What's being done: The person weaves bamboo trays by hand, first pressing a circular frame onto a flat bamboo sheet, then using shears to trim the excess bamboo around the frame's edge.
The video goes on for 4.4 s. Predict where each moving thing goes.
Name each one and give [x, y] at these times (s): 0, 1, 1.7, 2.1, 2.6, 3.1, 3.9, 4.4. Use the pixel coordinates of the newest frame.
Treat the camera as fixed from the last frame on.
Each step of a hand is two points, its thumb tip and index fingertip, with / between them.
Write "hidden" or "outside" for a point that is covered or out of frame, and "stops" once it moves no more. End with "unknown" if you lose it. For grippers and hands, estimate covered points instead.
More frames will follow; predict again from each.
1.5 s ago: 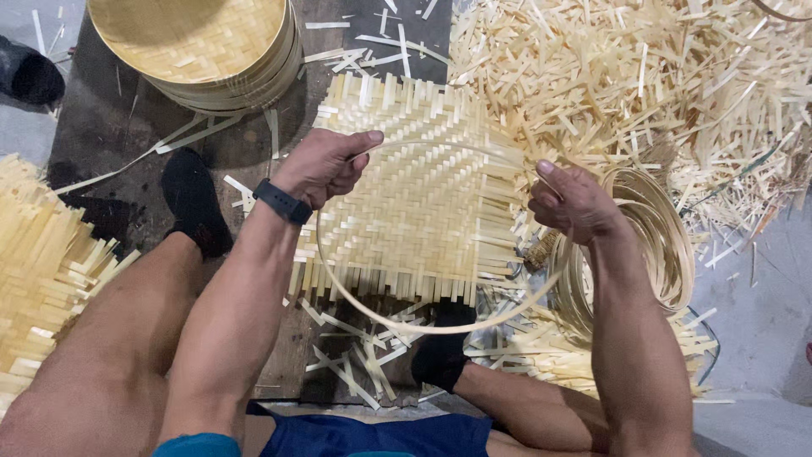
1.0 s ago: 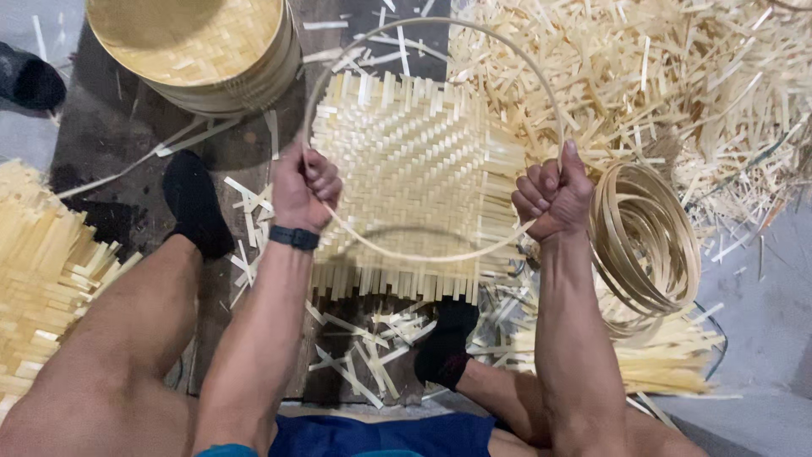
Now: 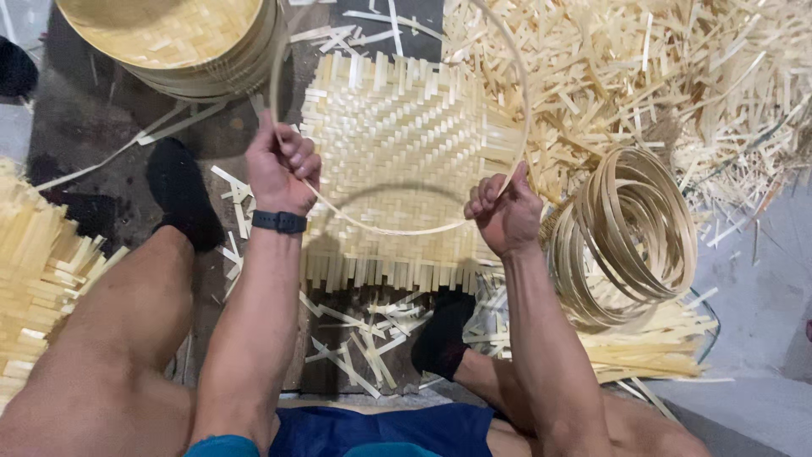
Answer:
bamboo hoop frame: [400, 102] [398, 160] [392, 174] [391, 174] [391, 180] [393, 185] [403, 186] [398, 195]
woven bamboo sheet: [396, 174] [396, 174] [396, 174] [396, 174] [396, 174] [396, 174] [408, 172] [398, 193]
left hand: [262, 112]/[281, 137] [302, 148]/[305, 145] [317, 176]/[310, 167] [317, 179]/[310, 172] [317, 185]/[310, 178] [315, 185]/[307, 179] [402, 104]/[401, 103] [407, 102]/[398, 111]
right hand: [530, 160]/[501, 197] [487, 177]/[494, 164] [466, 189]/[470, 182] [465, 184]/[469, 182] [471, 190]/[473, 189] [469, 195]/[471, 193] [361, 256]/[359, 223] [419, 107]/[420, 117]

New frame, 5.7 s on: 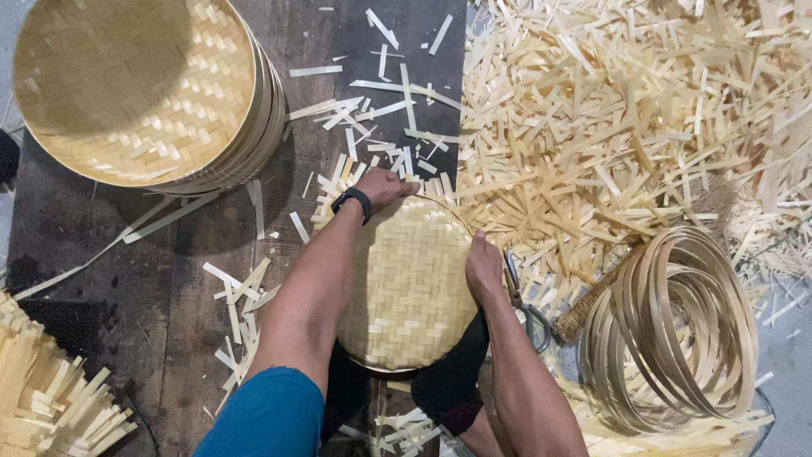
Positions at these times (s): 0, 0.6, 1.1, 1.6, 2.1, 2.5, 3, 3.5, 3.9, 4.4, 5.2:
bamboo hoop frame: [403, 282] [410, 287] [411, 282] [411, 294] [406, 284] [399, 293] [442, 248] [408, 300] [406, 292] [412, 289] [410, 283]
woven bamboo sheet: [406, 279] [407, 287] [406, 282] [407, 282] [405, 267] [398, 282] [442, 215] [413, 302] [411, 295] [415, 294] [408, 289]
bunch of long bamboo strips: hidden hidden hidden hidden hidden hidden hidden hidden hidden [531, 227] [506, 235]
left hand: [417, 189]/[395, 201] [354, 205]/[351, 215] [345, 213]/[342, 221] [341, 221]/[326, 214] [319, 265]/[303, 253] [317, 243]/[318, 253] [265, 212]/[292, 197] [310, 260]/[318, 256] [417, 282]/[365, 259] [454, 266]/[385, 242] [438, 319]/[439, 248]
right hand: [481, 231]/[471, 253] [385, 189]/[393, 198] [385, 186]/[390, 191] [462, 238]/[463, 221] [601, 333]/[603, 321] [464, 292]/[479, 289] [557, 265]/[540, 259] [508, 298]/[503, 296] [524, 312]/[534, 304] [554, 240]/[553, 236] [724, 239]/[729, 240]

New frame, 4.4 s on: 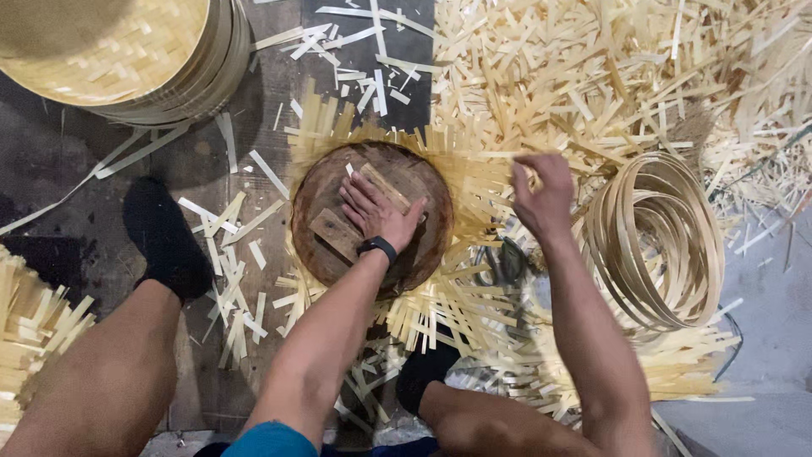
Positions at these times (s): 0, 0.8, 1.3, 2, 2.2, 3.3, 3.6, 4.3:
woven bamboo sheet: [378, 225] [371, 220] [362, 230] stops
bunch of long bamboo strips: [497, 155] [474, 166] [462, 171] [478, 169] [462, 191] [240, 214] stops
left hand: [422, 199]/[352, 176] [408, 252]/[407, 181] [399, 256]/[409, 201] [236, 243]/[218, 235] [152, 219]/[159, 221] [270, 240]/[265, 246] [265, 230]/[263, 241] [276, 231]/[285, 235]
right hand: [519, 168]/[520, 163] [689, 159]/[694, 160] [472, 172]/[482, 169] [469, 232]/[470, 222] [463, 235]/[466, 227] [417, 326]/[420, 315] [504, 277]/[506, 279] [544, 268]/[549, 251]

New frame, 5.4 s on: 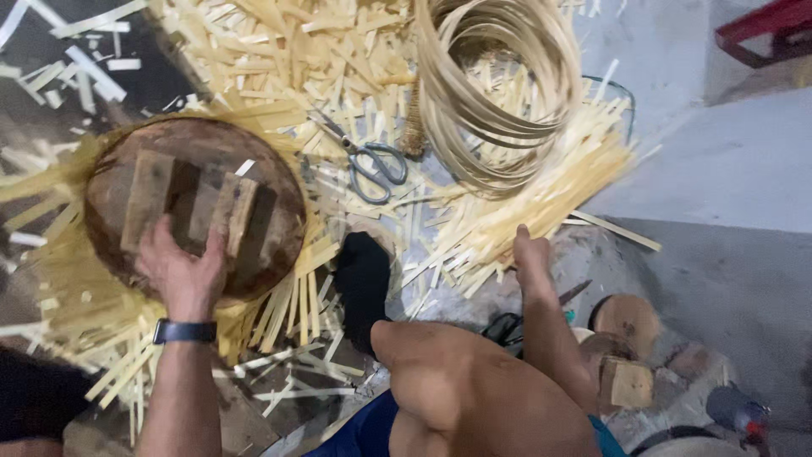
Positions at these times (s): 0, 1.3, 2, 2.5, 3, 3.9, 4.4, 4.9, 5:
bamboo hoop frame: [197, 209] [196, 214] [211, 222] [219, 219] [218, 219] [216, 228] [216, 226] [220, 230] [225, 225]
woven bamboo sheet: [188, 222] [166, 222] [188, 225] [196, 218] [195, 220] [198, 219] [198, 217] [203, 220] [208, 218]
round wooden mold with two cleats: [197, 209] [196, 214] [211, 222] [219, 219] [218, 219] [216, 228] [216, 226] [220, 230] [225, 225]
metal shears with blue-grey handles: [360, 155] [323, 169] [332, 153] [328, 159] [327, 160] [321, 152] [320, 145] [325, 153] [324, 150]
left hand: [227, 234]/[173, 216] [256, 220]/[190, 210] [262, 242]/[234, 234] [261, 249]/[234, 233] [261, 255]/[234, 238] [298, 251]/[231, 198] [289, 267]/[241, 204] [271, 286]/[249, 219] [263, 278]/[250, 222]
right hand: [522, 227]/[531, 232] [327, 183]/[345, 168] [338, 165]/[352, 143] [330, 172]/[346, 149] [324, 162]/[339, 135] [325, 166]/[337, 137] [331, 161]/[341, 141] [328, 156]/[335, 142] [319, 146]/[326, 138]

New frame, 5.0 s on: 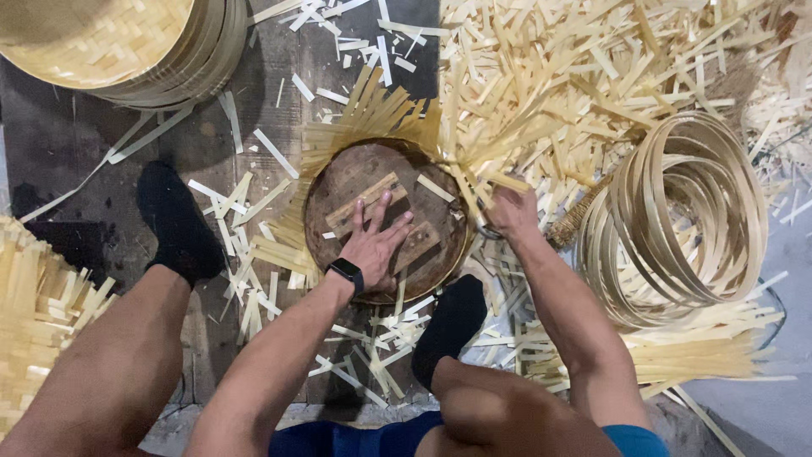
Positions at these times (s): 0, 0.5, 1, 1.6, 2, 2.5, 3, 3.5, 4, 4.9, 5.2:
woven bamboo sheet: [384, 208] [380, 213] [378, 212] [377, 208] [381, 209] [378, 217] stops
metal shears with blue-grey handles: [482, 203] [472, 200] [468, 186] [478, 194] [470, 189] [479, 198] [472, 197] [550, 206] [477, 206] [479, 206] [485, 207]
left hand: [385, 275]/[404, 227] [374, 264]/[406, 232] [386, 264]/[402, 234] [362, 264]/[395, 233] [392, 244]/[352, 211] [386, 251]/[364, 215] [382, 252]/[364, 214] [434, 237]/[375, 188] [430, 248]/[389, 187] [416, 258]/[410, 194] [410, 265]/[417, 206]
right hand: [484, 199]/[491, 195] [468, 205]/[485, 207] [475, 196]/[495, 194] [490, 200]/[500, 197] [476, 192]/[489, 185] [482, 211]/[501, 198] [479, 206]/[486, 190] [527, 223]/[532, 213] [481, 227]/[504, 215] [487, 213]/[503, 207] [483, 212]/[504, 195]

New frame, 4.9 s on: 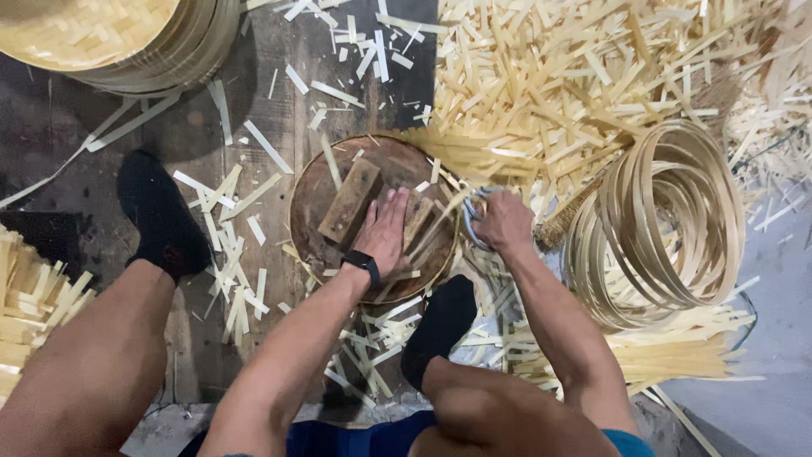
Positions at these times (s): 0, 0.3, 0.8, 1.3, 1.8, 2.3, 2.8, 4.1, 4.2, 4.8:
bamboo hoop frame: [374, 218] [372, 217] [372, 221] [368, 228] [366, 229] [364, 230] [362, 235] [365, 213] [367, 211] [373, 174]
woven bamboo sheet: [374, 218] [372, 217] [372, 221] [368, 228] [366, 229] [364, 230] [362, 235] [365, 213] [367, 211] [373, 174]
round wooden mold with two cleats: [374, 218] [372, 217] [372, 221] [368, 228] [366, 229] [364, 230] [362, 235] [365, 213] [367, 211] [373, 174]
metal shears with blue-grey handles: [469, 203] [475, 204] [473, 204] [463, 204] [461, 207] [519, 178] [546, 174] stops
left hand: [406, 254]/[402, 189] [399, 261]/[408, 201] [389, 255]/[413, 217] [379, 259]/[409, 240] [372, 260]/[400, 253] [381, 277]/[402, 252] [432, 172]/[419, 168] [285, 229]/[285, 224] [291, 228]/[290, 227] [348, 252]/[342, 244]
right hand: [477, 210]/[493, 205] [474, 209]/[495, 192] [470, 212]/[493, 189] [463, 213]/[489, 194] [456, 215]/[483, 203] [504, 207]/[514, 208] [444, 243]/[446, 247] [446, 236]/[450, 231] [449, 234]/[452, 229] [445, 220]/[450, 223]

